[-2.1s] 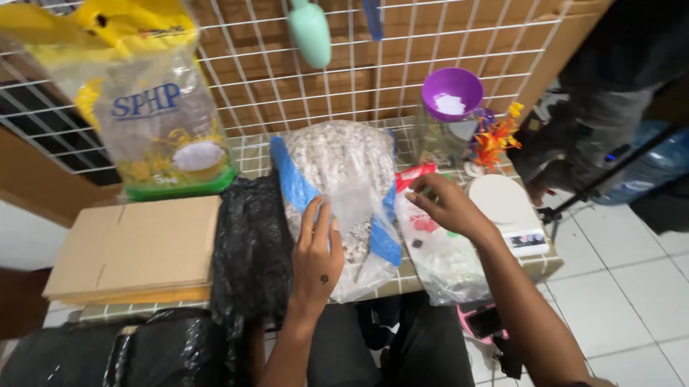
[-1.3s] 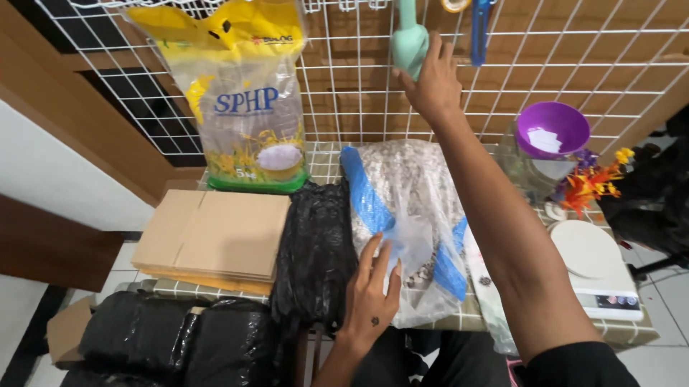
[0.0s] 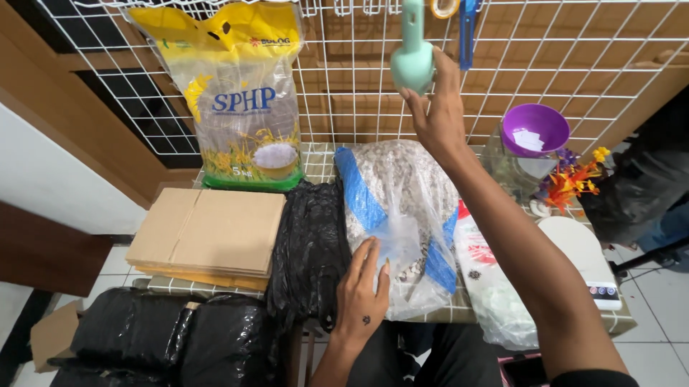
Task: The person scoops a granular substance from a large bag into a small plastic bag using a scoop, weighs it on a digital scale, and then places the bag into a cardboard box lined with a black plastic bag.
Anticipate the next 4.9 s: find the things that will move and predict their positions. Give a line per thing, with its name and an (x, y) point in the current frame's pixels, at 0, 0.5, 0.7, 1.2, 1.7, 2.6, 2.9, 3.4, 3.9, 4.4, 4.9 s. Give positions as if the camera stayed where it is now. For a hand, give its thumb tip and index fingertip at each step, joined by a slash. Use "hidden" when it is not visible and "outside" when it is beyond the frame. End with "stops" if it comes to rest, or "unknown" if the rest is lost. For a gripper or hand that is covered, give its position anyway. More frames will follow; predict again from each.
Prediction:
mint green plastic scoop: (412, 62) (453, 223) (447, 249) (431, 268) (436, 245) (410, 238) (412, 235) (429, 244) (462, 244) (504, 221) (485, 211)
small clear plastic bag: (396, 239) (389, 225) (391, 209) (383, 196) (359, 184) (356, 184) (356, 188) (388, 199) (430, 206) (422, 214) (422, 229)
left hand: (387, 267)/(378, 240) (382, 261)/(365, 233) (396, 264)/(380, 224) (378, 242)/(372, 203) (354, 233)/(352, 196) (348, 237)/(352, 197) (347, 239)/(352, 198) (375, 240)/(372, 191) (407, 204)/(415, 190) (398, 221)/(403, 197) (407, 235)/(408, 212)
right hand: (406, 88)/(433, 50) (447, 241)/(470, 203) (443, 269)/(457, 235) (427, 281)/(428, 256) (430, 262)/(437, 226) (406, 250)/(412, 220) (419, 242)/(419, 221) (455, 250)/(439, 238) (490, 246)/(477, 243) (537, 226)/(519, 225) (522, 214)/(502, 198)

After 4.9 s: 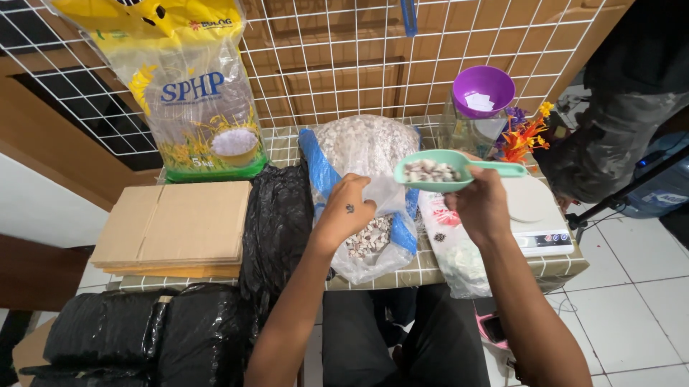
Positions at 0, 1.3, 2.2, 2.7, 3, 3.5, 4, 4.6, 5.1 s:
mint green plastic scoop: (439, 171) (401, 214) (389, 224) (410, 218) (412, 183) (389, 186) (410, 211) (371, 231) (406, 223)
small clear plastic bag: (383, 196) (370, 182) (371, 182) (376, 190) (375, 200) (371, 197) (370, 186) stops
left hand: (369, 203)/(369, 182) (355, 189)/(353, 164) (358, 189)/(357, 167) (359, 196)/(358, 176) (365, 207)/(363, 178) (363, 202)/(362, 175) (359, 194)/(357, 168) (359, 192)/(357, 166) (359, 200)/(360, 173)
right hand: (472, 169)/(454, 157) (403, 220)/(404, 197) (404, 221)/(400, 214) (436, 213)/(420, 213) (436, 181)/(427, 183) (393, 195)/(385, 168) (417, 210)/(416, 193) (372, 229)/(375, 218) (427, 221)/(418, 220)

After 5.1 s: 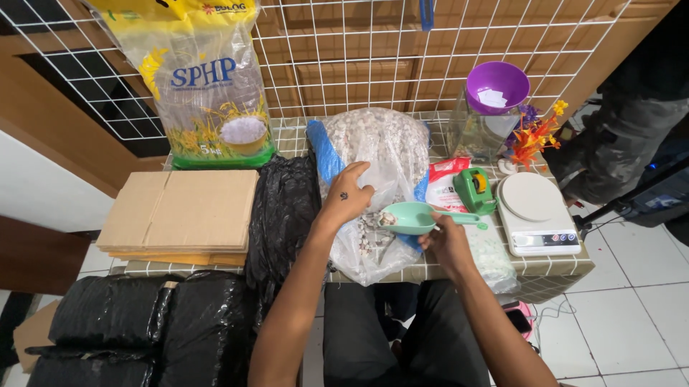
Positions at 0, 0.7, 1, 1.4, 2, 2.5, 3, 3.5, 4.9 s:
mint green plastic scoop: (412, 218) (423, 170) (405, 168) (400, 175) (387, 223) (379, 225) (416, 213) (418, 174) (381, 210)
small clear plastic bag: (382, 183) (382, 192) (383, 193) (379, 191) (381, 181) (381, 180) (382, 180) (383, 190) (373, 171)
left hand: (367, 192)/(369, 166) (369, 193)/(369, 168) (370, 194)/(370, 166) (370, 190)/(369, 165) (367, 190)/(365, 164) (367, 188)/(365, 163) (368, 190)/(367, 164) (367, 190)/(367, 165) (359, 177)/(355, 149)
right hand: (434, 216)/(425, 216) (449, 164)/(437, 158) (410, 169)/(412, 149) (405, 181)/(404, 155) (397, 220)/(396, 209) (391, 220)/(390, 221) (440, 211)/(429, 215) (438, 169)/(430, 166) (387, 207)/(394, 200)

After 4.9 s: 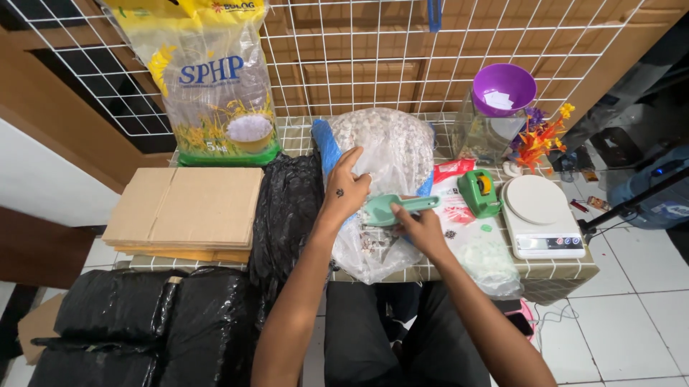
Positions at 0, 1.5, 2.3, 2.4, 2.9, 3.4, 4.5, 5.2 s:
mint green plastic scoop: (385, 210) (412, 168) (387, 220) stops
small clear plastic bag: (379, 170) (384, 183) (385, 148) (388, 154) (401, 180) (434, 182) (519, 196) (572, 210)
left hand: (364, 176)/(361, 148) (370, 188)/(371, 161) (364, 161)/(374, 117) (364, 162)/(375, 120) (375, 178)/(395, 146) (409, 182)/(428, 153) (493, 197)/(517, 166) (554, 200)/(579, 173)
right hand: (392, 206)/(398, 200) (416, 173)/(419, 150) (385, 192)/(397, 191) (391, 195)/(404, 165) (410, 205)/(421, 202) (478, 215)/(475, 200) (575, 256)/(560, 246) (584, 204)/(592, 189)

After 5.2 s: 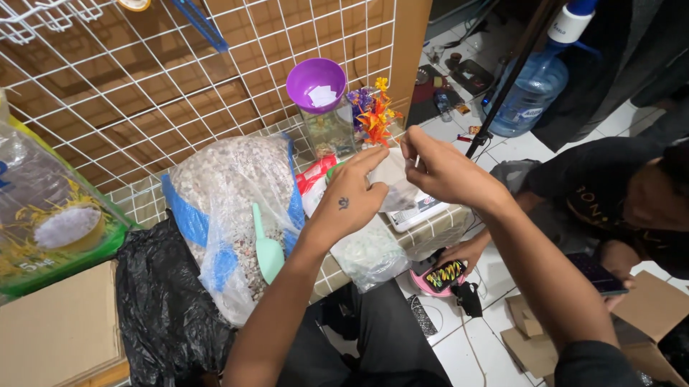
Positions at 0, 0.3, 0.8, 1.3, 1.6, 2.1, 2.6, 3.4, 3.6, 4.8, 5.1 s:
small clear plastic bag: (397, 185) (403, 187) (412, 172) (406, 166) (406, 166) (409, 171) (409, 171) (394, 164) (395, 163) (403, 169) (405, 171)
left hand: (376, 185)/(389, 149) (379, 183)/(388, 174) (406, 167)/(404, 150) (400, 150)/(392, 141) (400, 153)/(392, 143) (401, 150)/(397, 144) (400, 150)/(401, 140) (356, 160)/(354, 141) (359, 160)/(356, 142) (393, 163)/(394, 140) (395, 166)/(395, 143)
right hand: (407, 175)/(408, 158) (421, 170)/(401, 178) (426, 152)/(432, 159) (425, 145)/(408, 140) (421, 142)/(407, 141) (418, 149)/(406, 150) (413, 151)/(407, 147) (404, 138)/(404, 136) (406, 141)/(405, 143) (398, 157)/(397, 151) (397, 160)/(396, 153)

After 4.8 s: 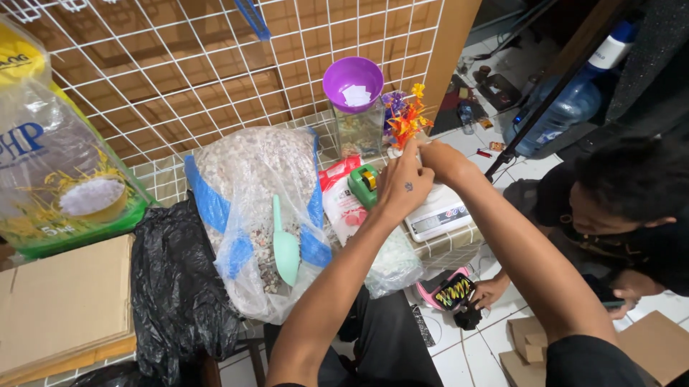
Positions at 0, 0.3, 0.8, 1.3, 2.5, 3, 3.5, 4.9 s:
mint green plastic scoop: (285, 250) (285, 250) (285, 250) (285, 250) (285, 250) (289, 252) (288, 249) (203, 132)
left hand: (423, 171)/(426, 148) (424, 174)/(427, 151) (423, 167)/(420, 147) (401, 167)/(396, 152) (247, 261)/(243, 246) (227, 269)/(221, 247) (257, 260)/(255, 238) (251, 259)/(248, 241)
right hand: (423, 165)/(422, 159) (422, 167)/(421, 160) (429, 151)/(434, 151) (420, 158)/(431, 155) (273, 237)/(273, 231) (279, 234)/(273, 216) (300, 234)/(285, 217) (188, 156)/(209, 106)

